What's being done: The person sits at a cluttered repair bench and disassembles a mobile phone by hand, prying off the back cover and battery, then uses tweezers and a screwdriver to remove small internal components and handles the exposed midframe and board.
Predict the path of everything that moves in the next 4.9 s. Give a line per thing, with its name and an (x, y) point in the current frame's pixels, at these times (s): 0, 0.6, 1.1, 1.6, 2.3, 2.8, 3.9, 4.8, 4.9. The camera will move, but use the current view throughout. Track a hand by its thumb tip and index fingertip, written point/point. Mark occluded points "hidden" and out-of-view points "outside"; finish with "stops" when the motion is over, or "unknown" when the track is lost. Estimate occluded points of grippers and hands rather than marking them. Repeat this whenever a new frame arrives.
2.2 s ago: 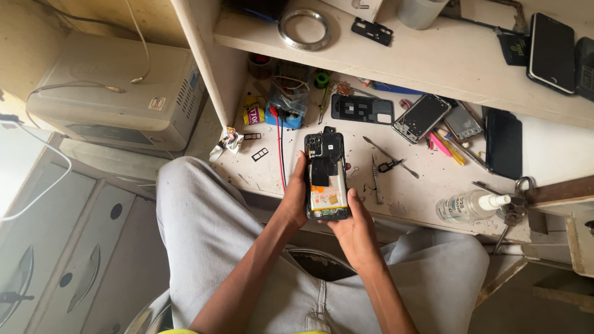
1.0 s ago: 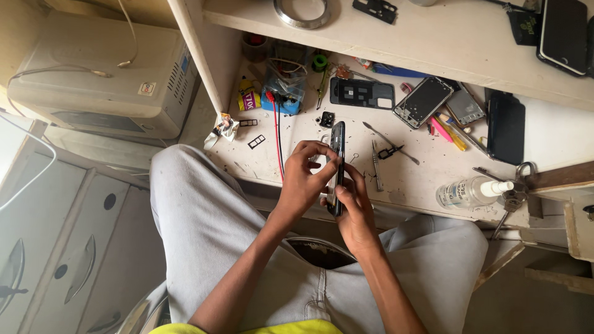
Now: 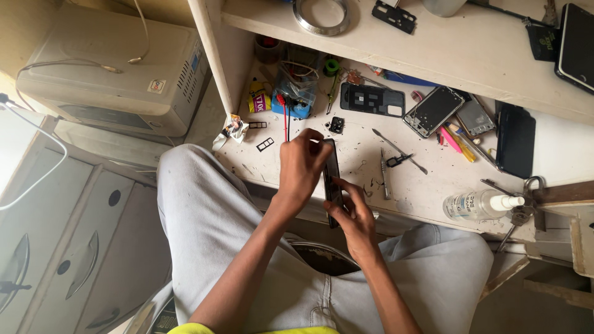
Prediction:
phone midframe with screen and circuit board: (332, 183) (335, 179) (341, 175) (345, 172) (335, 181) (340, 173) (354, 162) (396, 162) (392, 164)
black phone outer frame housing: (329, 183) (331, 180) (337, 176) (341, 174) (330, 183) (334, 174) (335, 168) (330, 165) (330, 165)
left hand: (327, 145)/(321, 142) (322, 135)/(316, 138) (318, 131)/(320, 136) (317, 135)/(321, 142) (314, 140)/(312, 152) (319, 126)/(324, 137) (311, 138)/(343, 145) (324, 152)/(351, 150) (323, 153)/(351, 150)
right hand: (327, 206)/(334, 182) (326, 203)/(333, 179) (336, 202)/(341, 179) (340, 206)/(343, 182) (332, 218)/(333, 192) (335, 203)/(340, 178) (358, 182)/(360, 165) (416, 182)/(392, 166) (412, 180)/(395, 166)

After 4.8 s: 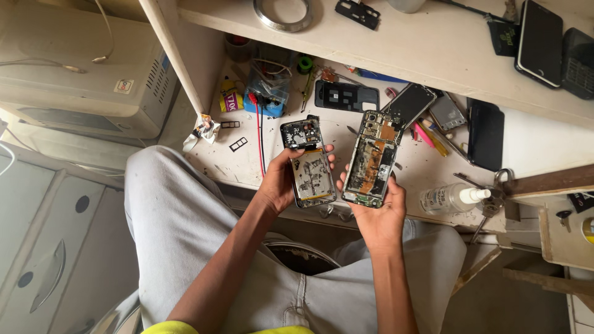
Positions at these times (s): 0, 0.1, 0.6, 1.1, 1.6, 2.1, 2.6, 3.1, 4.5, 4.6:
phone midframe with screen and circuit board: (373, 159) (369, 161) (356, 163) (361, 158) (369, 155) (362, 160) (361, 168) (363, 175) (351, 174) (351, 175)
right hand: (392, 178)/(369, 163) (389, 177)/(373, 163) (370, 182)/(365, 170) (380, 178)/(370, 163) (381, 181)/(374, 162) (380, 180)/(369, 174) (378, 180)/(371, 174) (382, 179)/(364, 167) (372, 184)/(370, 166) (371, 185)/(371, 168)

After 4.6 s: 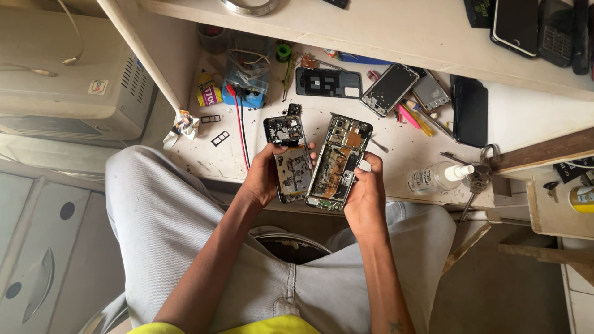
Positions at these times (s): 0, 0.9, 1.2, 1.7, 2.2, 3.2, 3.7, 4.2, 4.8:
phone midframe with screen and circuit board: (339, 162) (335, 171) (335, 171) (334, 173) (335, 175) (338, 157) (336, 158) stops

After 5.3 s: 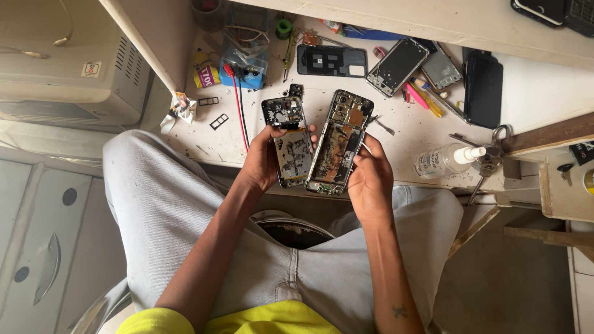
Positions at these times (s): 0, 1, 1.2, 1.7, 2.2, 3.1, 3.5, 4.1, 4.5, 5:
phone midframe with screen and circuit board: (340, 143) (342, 145) (340, 146) (345, 144) (361, 137) (389, 134) stops
black phone outer frame housing: (288, 142) (288, 141) (288, 142) (289, 141) (289, 140) (289, 136) (291, 137) (289, 133) (278, 128) (251, 123)
silver phone battery with yellow edges: (293, 154) (293, 155) (293, 155) (294, 155) (294, 152) (294, 150) (298, 153) (310, 148) (329, 136) (377, 123)
left hand: (282, 129)/(312, 127) (281, 130)/(309, 126) (282, 130)/(311, 127) (280, 131)/(310, 125) (283, 145)/(301, 118) (280, 139)/(309, 115) (282, 138)/(312, 117) (282, 131)/(301, 106) (270, 115)/(296, 104) (269, 130)/(244, 98)
right hand: (358, 160)/(354, 131) (362, 150)/(356, 143) (364, 147)/(356, 143) (369, 144)/(362, 138) (380, 145)/(381, 129) (404, 140)/(415, 131) (326, 159)/(318, 157) (329, 153)/(328, 152) (349, 146)/(346, 143) (390, 138)/(391, 137)

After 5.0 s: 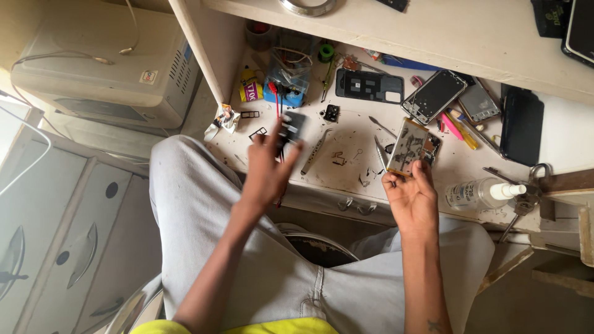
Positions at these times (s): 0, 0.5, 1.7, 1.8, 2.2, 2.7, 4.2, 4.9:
phone midframe with screen and circuit board: (425, 154) (425, 154) (425, 154) (425, 154) (425, 154) (425, 154) (415, 160) (374, 166)
black phone outer frame housing: (287, 137) (292, 125) (364, 87) stops
silver phone battery with yellow edges: (407, 148) (406, 151) (397, 150) (391, 149) (354, 151) (364, 125) (375, 94) (375, 94)
left hand: (301, 145)/(281, 113) (307, 122)/(294, 111) (338, 101)/(332, 109) (336, 131)/(345, 124) (332, 164)/(333, 151) (317, 151)/(319, 144) (307, 171)/(298, 169) (333, 161)/(340, 154)
right hand: (420, 164)/(420, 164) (413, 164)/(415, 166) (401, 169)/(402, 167) (395, 169)/(396, 165) (366, 174)/(363, 163) (373, 141)/(371, 136) (388, 171)/(419, 152) (352, 190)/(386, 168)

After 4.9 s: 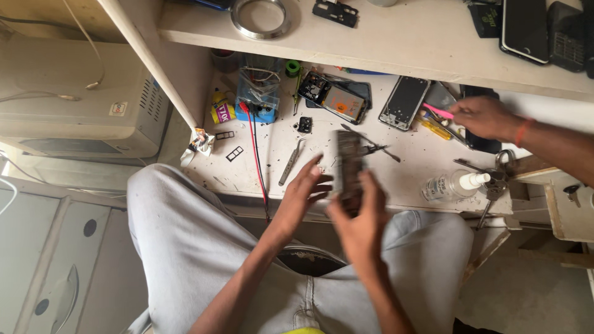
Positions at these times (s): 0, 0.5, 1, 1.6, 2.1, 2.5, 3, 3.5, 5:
phone midframe with screen and circuit board: (349, 173) (312, 181) (314, 181) (316, 183) (317, 182) (316, 182) (315, 181) (319, 184) (321, 185)
left hand: (313, 171)/(319, 162) (292, 154)/(328, 156) (295, 155)/(331, 154) (297, 157)/(334, 158) (297, 157)/(333, 158) (297, 157)/(333, 158) (296, 157)/(331, 158) (305, 159)/(332, 163) (303, 160)/(331, 163)
right hand: (334, 196)/(364, 172) (331, 194)/(341, 178) (338, 194)/(337, 187) (340, 196)/(343, 186) (340, 198)/(343, 187) (339, 198)/(342, 188) (342, 196)/(342, 184) (346, 189)/(345, 188) (348, 193)/(347, 186)

